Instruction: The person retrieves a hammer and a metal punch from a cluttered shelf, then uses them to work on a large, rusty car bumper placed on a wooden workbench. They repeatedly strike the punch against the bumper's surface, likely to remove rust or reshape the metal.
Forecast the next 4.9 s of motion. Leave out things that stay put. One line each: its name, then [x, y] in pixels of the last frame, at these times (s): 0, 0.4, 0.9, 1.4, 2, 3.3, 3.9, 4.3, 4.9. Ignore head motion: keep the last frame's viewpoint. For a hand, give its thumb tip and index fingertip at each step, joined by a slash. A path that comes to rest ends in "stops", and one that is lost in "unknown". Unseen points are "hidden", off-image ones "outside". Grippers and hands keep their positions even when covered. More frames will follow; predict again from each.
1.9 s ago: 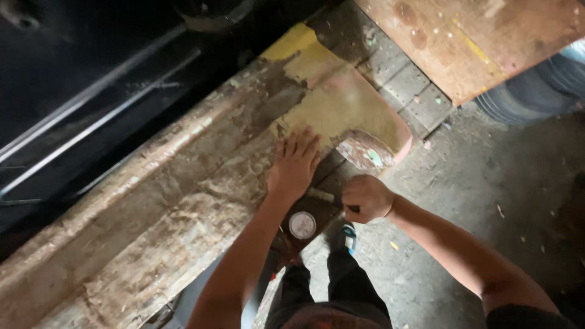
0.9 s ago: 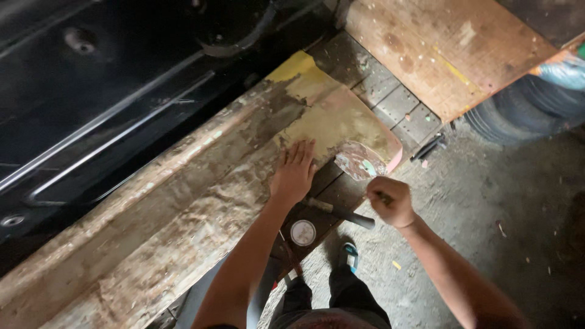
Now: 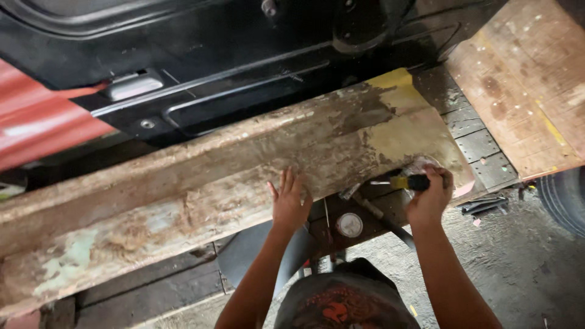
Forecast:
screwdriver with black and yellow handle: [401, 183] [382, 166] [390, 167] [383, 165] [382, 147] [392, 158] [397, 158] [401, 157] [401, 152]
left hand: [310, 198]/[302, 174] [306, 193]/[294, 170] [303, 195]/[292, 172] [331, 180]/[319, 157] [337, 180]/[325, 158] [335, 180]/[325, 160] [333, 178]/[326, 158] stops
right hand: [430, 170]/[440, 172] [401, 153]/[405, 151] [399, 159]/[402, 154] [402, 144]/[399, 155] [382, 121]/[384, 136] [415, 128]/[412, 138] [426, 131]/[421, 139] [433, 128]/[427, 137] [436, 124]/[428, 133]

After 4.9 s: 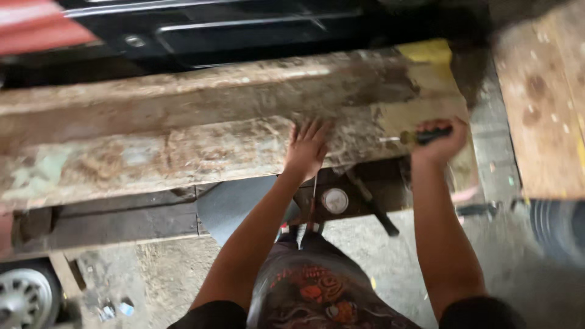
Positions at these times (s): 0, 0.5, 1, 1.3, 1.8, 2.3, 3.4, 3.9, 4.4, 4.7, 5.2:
screwdriver with black and yellow handle: [409, 138] [320, 135] [216, 162] [164, 177] [102, 188] [72, 175] [48, 200] [20, 213] [32, 204] [69, 210] [167, 212]
left hand: [327, 146]/[328, 121] [222, 187]/[204, 167] [141, 211]/[118, 195] [93, 230]/[69, 215] [52, 263]/[15, 255] [25, 238]/outside [43, 212]/[43, 182] [37, 218]/[38, 185] [40, 215]/[40, 184] [46, 211]/[44, 194] [160, 229]/[159, 208]
right hand: [458, 116]/[445, 124] [335, 134]/[346, 120] [225, 145]/[233, 140] [172, 165]/[179, 155] [110, 190]/[112, 168] [75, 165]/[77, 156] [43, 184]/[46, 195] [16, 202]/[25, 207] [39, 192]/[46, 197] [76, 200]/[79, 197] [165, 212]/[168, 207]

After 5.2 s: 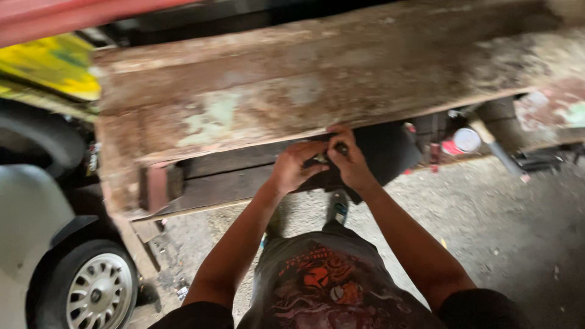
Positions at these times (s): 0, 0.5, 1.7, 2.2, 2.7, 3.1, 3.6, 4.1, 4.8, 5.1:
screwdriver with black and yellow handle: [333, 152] [372, 154] [414, 143] [410, 139] [361, 139] [281, 159] [190, 167] [186, 151] [194, 150] [195, 148]
metal-headed hammer with black grip: [488, 140] [488, 140] [475, 142] [496, 152] [450, 144] [365, 127] [276, 144] [268, 140] [275, 134] [273, 136]
left hand: [327, 168]/[326, 148] [371, 165]/[370, 145] [421, 152]/[419, 137] [418, 145]/[418, 127] [366, 148]/[356, 130] [291, 165]/[279, 150] [207, 169]/[187, 154] [200, 158]/[186, 138] [204, 161]/[196, 139] [205, 160]/[196, 137]
right hand: [330, 152]/[332, 148] [389, 153]/[389, 142] [467, 161]/[480, 160] [474, 175]/[483, 177] [438, 170]/[444, 165] [365, 161]/[365, 153] [300, 175]/[295, 164] [287, 176]/[284, 165] [293, 170]/[290, 158] [292, 172]/[289, 160]

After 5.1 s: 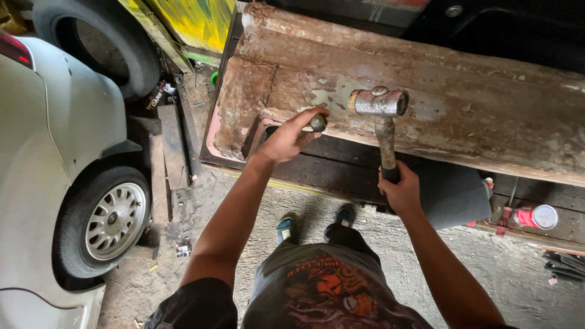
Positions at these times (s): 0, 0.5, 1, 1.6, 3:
metal-headed hammer with black grip: [386, 141] [388, 145] [381, 150] [370, 165] [358, 162]
left hand: [319, 137]/[326, 114] [320, 140]/[329, 118] [317, 143]/[326, 122] [327, 143]/[330, 120] [318, 147]/[327, 125]
right hand: [379, 180]/[381, 169] [379, 184]/[380, 174] [374, 187]/[377, 174] [377, 196]/[389, 179] [364, 185]/[376, 165]

